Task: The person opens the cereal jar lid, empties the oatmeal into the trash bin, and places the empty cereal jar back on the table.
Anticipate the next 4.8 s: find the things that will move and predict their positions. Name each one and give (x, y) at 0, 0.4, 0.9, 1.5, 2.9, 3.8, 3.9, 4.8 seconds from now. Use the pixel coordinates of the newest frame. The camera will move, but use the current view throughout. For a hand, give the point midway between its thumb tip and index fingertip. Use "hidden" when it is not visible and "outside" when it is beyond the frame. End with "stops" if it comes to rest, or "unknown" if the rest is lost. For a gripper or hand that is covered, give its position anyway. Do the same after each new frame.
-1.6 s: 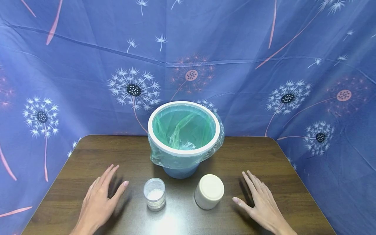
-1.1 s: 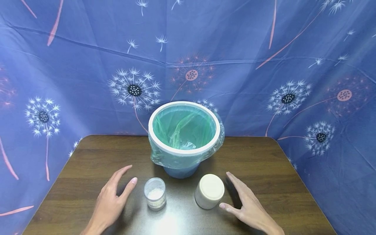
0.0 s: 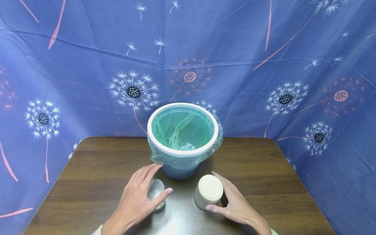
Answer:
clear oatmeal jar: (206, 197) (206, 197) (206, 197) (207, 197) (213, 197) (214, 204) stops
cream jar lid: (210, 187) (210, 187) (210, 187) (210, 187) (207, 188) (206, 197) stops
left hand: (169, 179) (172, 179) (181, 180) (191, 185) (211, 192) (222, 202) (223, 201) (224, 198)
right hand: (214, 191) (213, 191) (211, 195) (209, 198) (210, 197) (208, 205) stops

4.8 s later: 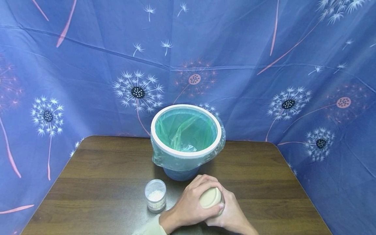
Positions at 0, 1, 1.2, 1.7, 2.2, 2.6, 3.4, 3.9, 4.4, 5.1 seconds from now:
left hand: (227, 201) (225, 190) (225, 192) (222, 207) (223, 205) (223, 200) (226, 202) (219, 206) (220, 203) (220, 200)
right hand: (208, 205) (209, 197) (210, 199) (210, 203) stops

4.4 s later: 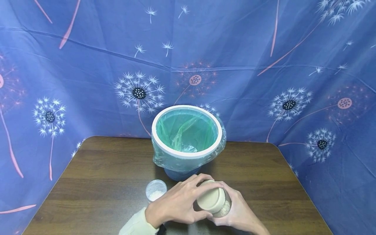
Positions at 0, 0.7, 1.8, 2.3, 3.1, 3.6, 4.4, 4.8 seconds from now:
clear oatmeal jar: (219, 204) (219, 204) (219, 205) (220, 205) (221, 206) (221, 206) (226, 198) (234, 191)
cream jar lid: (210, 197) (210, 197) (211, 198) (211, 198) (212, 202) (211, 199) (206, 200) (205, 204)
right hand: (213, 204) (213, 205) (213, 205) (212, 205) (214, 208) (213, 206) (222, 202) (231, 194)

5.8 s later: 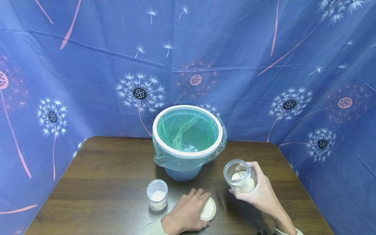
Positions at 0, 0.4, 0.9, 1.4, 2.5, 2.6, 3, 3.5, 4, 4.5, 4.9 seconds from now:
clear oatmeal jar: (240, 177) (242, 170) (243, 160) (241, 150) (237, 146) (237, 145) (235, 142) (234, 138) (233, 135) (230, 131) (227, 129)
left hand: (213, 213) (212, 212) (213, 212) (212, 213) (162, 167) (156, 156) (152, 135) (160, 125) stops
right hand: (240, 180) (240, 172) (242, 161) (241, 151) (239, 147) (239, 146) (236, 144) (234, 141) (234, 137) (231, 133) (228, 131)

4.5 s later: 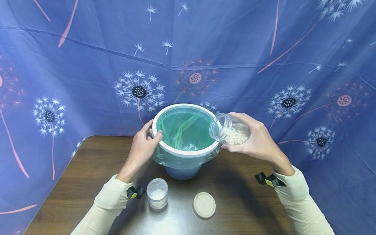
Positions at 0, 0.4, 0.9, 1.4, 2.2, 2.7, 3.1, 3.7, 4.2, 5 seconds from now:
clear oatmeal jar: (230, 130) (227, 128) (226, 126) (224, 125) (222, 123) (220, 122) (218, 122) (217, 122) stops
right hand: (231, 131) (228, 130) (227, 128) (225, 126) (222, 124) (221, 123) (220, 123) (217, 123) stops

